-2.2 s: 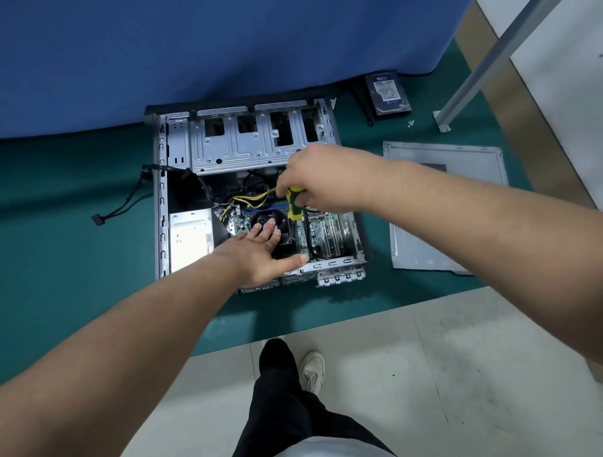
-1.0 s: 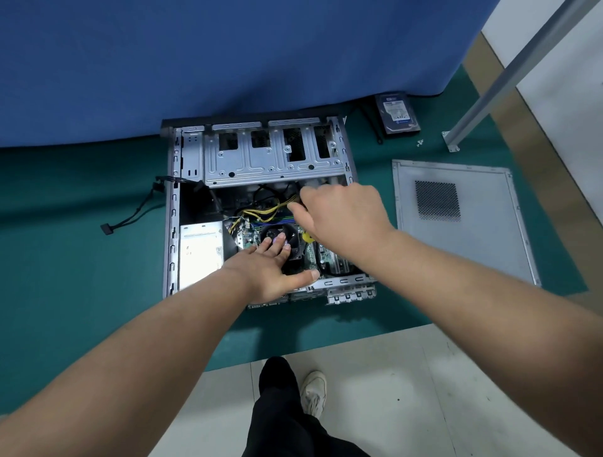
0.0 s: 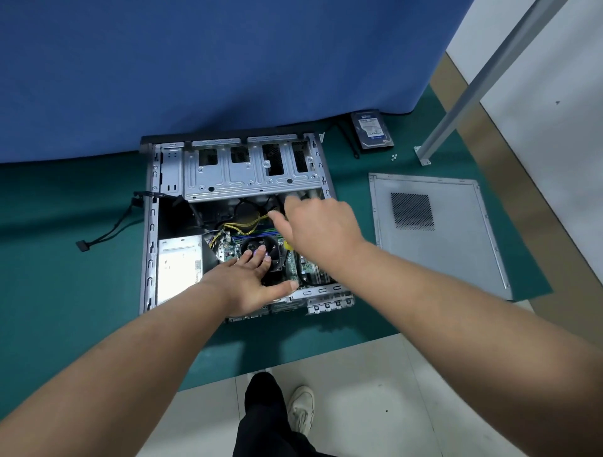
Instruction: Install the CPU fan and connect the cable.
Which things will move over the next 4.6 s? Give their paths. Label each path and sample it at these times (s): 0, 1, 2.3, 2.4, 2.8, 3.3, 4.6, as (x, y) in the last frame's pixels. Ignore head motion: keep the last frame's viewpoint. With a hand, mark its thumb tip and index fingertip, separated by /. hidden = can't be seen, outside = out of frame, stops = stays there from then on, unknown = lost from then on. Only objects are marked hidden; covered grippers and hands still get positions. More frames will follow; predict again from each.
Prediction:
yellow and green screwdriver: (288, 245) (283, 238) (233, 216) (234, 216) (227, 222) (229, 217) (223, 220)
left hand: (297, 284)/(272, 255) (295, 285)/(268, 255) (293, 283)/(267, 253) (294, 283)/(267, 253) (293, 283)/(265, 254) (306, 274)/(277, 248) (303, 278)/(280, 249)
right hand: (274, 212)/(298, 210) (283, 229)/(281, 205) (234, 203)/(236, 186) (235, 202)/(237, 185) (231, 216)/(215, 204) (238, 202)/(215, 202) (213, 212)/(223, 203)

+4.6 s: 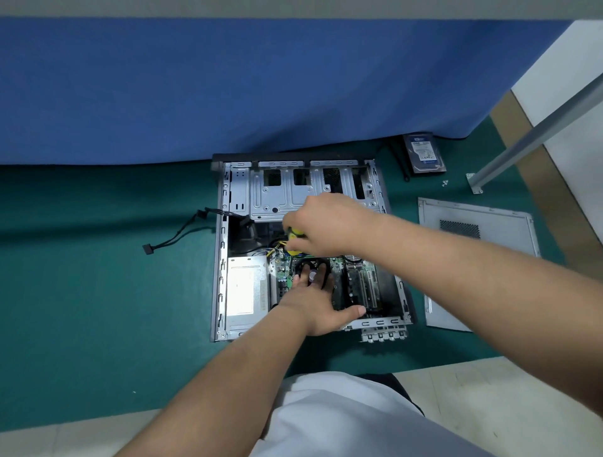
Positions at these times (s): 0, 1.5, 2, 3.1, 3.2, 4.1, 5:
right hand: (287, 242)/(294, 231) (300, 236)/(286, 230) (296, 252)/(283, 243) (298, 235)/(303, 226) (300, 229)/(308, 223) (298, 238)/(295, 224) (299, 243)/(282, 233)

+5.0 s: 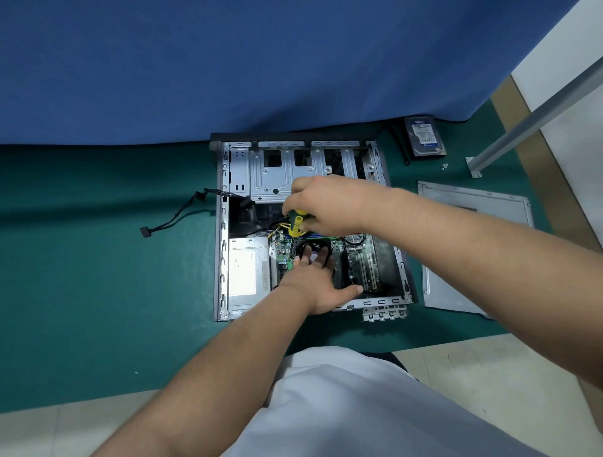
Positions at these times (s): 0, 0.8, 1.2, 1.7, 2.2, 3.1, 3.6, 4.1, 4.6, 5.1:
yellow and green screwdriver: (296, 230) (293, 230) (289, 229) (292, 221) (321, 242) (305, 253) (295, 257) (296, 255) (293, 263) (296, 258)
left hand: (359, 286)/(333, 253) (356, 288)/(333, 252) (356, 287)/(332, 252) (357, 287)/(334, 251) (267, 265)/(269, 248) (260, 266)/(259, 240) stops
right hand: (302, 223)/(284, 213) (285, 216)/(295, 210) (293, 226)/(280, 211) (281, 225)/(295, 209) (324, 231)/(331, 219) (305, 253)/(302, 235) (279, 239)/(313, 232) (287, 252)/(303, 243) (294, 260)/(284, 252) (299, 260)/(285, 245)

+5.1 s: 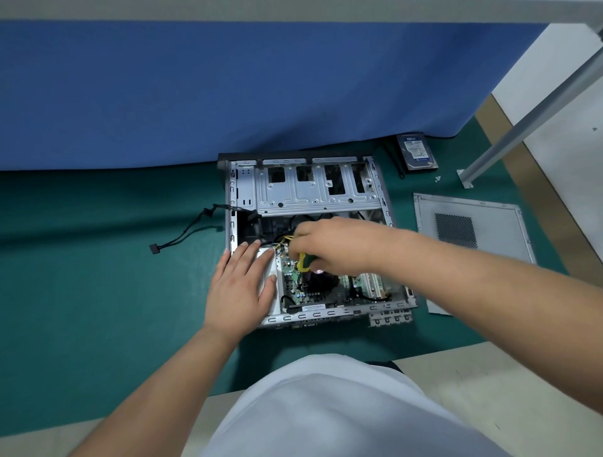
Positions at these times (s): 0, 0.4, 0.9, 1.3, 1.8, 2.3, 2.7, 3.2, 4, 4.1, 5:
yellow and green screwdriver: (303, 265) (299, 270) (303, 263) (302, 271) (298, 262) (304, 264) (299, 271) (333, 236) (413, 218) (409, 231) (403, 242)
left hand: (268, 275)/(266, 252) (269, 276)/(267, 251) (268, 276)/(267, 251) (269, 276)/(267, 250) (268, 276)/(266, 251) (269, 276)/(267, 251) (268, 275)/(266, 251) (293, 262)/(297, 258) (312, 212)/(309, 201) (290, 221)/(284, 205) (262, 219)/(268, 200)
right hand: (306, 267)/(293, 254) (283, 267)/(294, 246) (288, 258)/(308, 243) (314, 262)/(303, 262) (303, 263)/(287, 253) (296, 258)/(303, 241) (283, 259)/(307, 246) (349, 225)/(353, 227) (407, 225)/(408, 233) (405, 238)/(411, 246) (414, 213)/(420, 211)

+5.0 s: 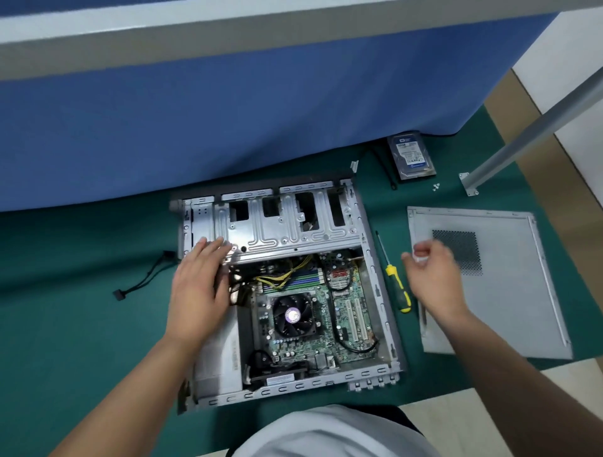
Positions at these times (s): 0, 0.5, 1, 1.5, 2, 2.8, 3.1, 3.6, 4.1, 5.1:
thin CPU fan cable with connector: hidden hidden (263, 284) (272, 289) (252, 289) (249, 290) (249, 291) (249, 291) (258, 299) (255, 299)
left hand: (219, 271)/(225, 247) (208, 275)/(215, 249) (198, 275)/(203, 252) (241, 295)/(241, 275) (247, 289)/(244, 283) (252, 290)/(247, 288) (248, 293)/(247, 288) (244, 293)/(245, 286) (212, 287)/(216, 261) (206, 291)/(213, 258)
right hand: (399, 252)/(408, 246) (248, 292)/(239, 278) (267, 282)/(264, 282) (277, 290)/(274, 288) (258, 288)/(255, 283) (249, 291)/(251, 286) (252, 290)/(250, 284) (251, 289)/(251, 287) (257, 299)/(257, 302) (257, 299)/(259, 299)

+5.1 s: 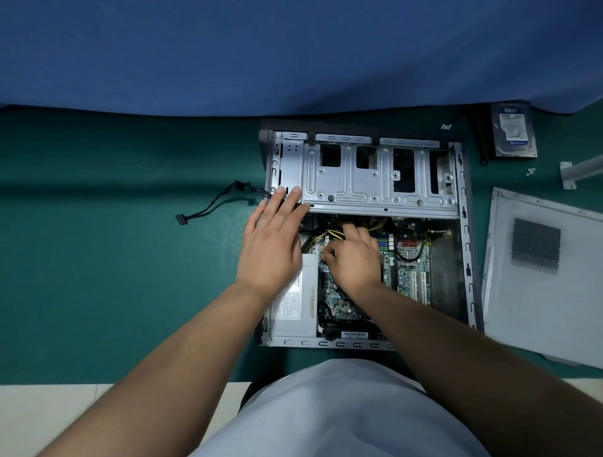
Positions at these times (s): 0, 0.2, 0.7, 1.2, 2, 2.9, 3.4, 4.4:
left hand: (290, 234)/(302, 201) (290, 236)/(302, 202) (290, 236)/(302, 203) (290, 236)/(302, 203) (289, 237)/(302, 203) (290, 237)/(302, 203) (289, 237)/(302, 203) (354, 290)/(358, 244)
right hand: (326, 253)/(327, 253) (326, 253)/(327, 253) (328, 254)/(327, 255) (328, 253)/(328, 254) (328, 254)/(328, 254) (328, 254)/(326, 253) (330, 255)/(325, 252) (368, 296)/(365, 246)

